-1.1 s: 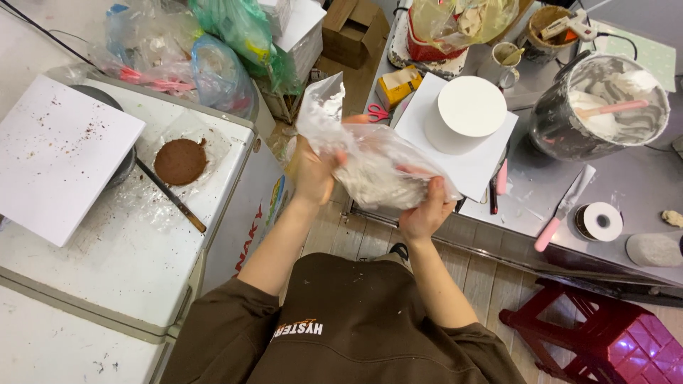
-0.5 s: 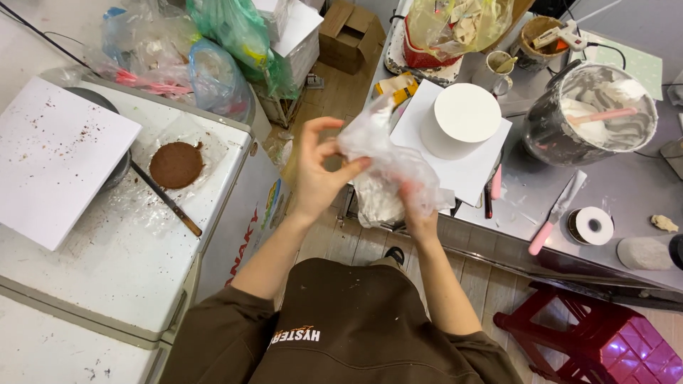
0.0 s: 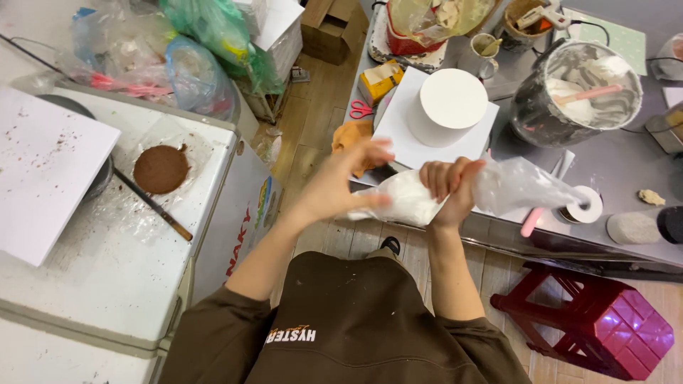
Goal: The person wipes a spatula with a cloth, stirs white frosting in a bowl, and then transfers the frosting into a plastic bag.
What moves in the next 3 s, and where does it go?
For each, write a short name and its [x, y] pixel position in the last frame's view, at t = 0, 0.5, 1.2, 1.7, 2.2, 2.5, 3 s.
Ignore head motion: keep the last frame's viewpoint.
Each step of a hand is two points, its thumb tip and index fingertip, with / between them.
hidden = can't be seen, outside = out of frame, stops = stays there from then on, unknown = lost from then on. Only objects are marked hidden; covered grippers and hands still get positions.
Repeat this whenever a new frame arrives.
plastic piping bag of white frosting: [418, 196] [408, 203] [476, 191] [462, 205] [424, 205] [443, 215] [496, 225]
left hand: [394, 210]/[392, 142] [395, 221]/[411, 202] [387, 188]/[385, 161] [402, 206]/[398, 195] [411, 249]/[421, 209] [423, 252]/[438, 213] [478, 256]/[493, 233]
right hand: [481, 163]/[449, 190] [475, 166]/[449, 204] [578, 191]/[529, 203] [549, 200]/[509, 212] [454, 207]/[461, 168] [477, 221]/[475, 180] [545, 215]/[520, 182]

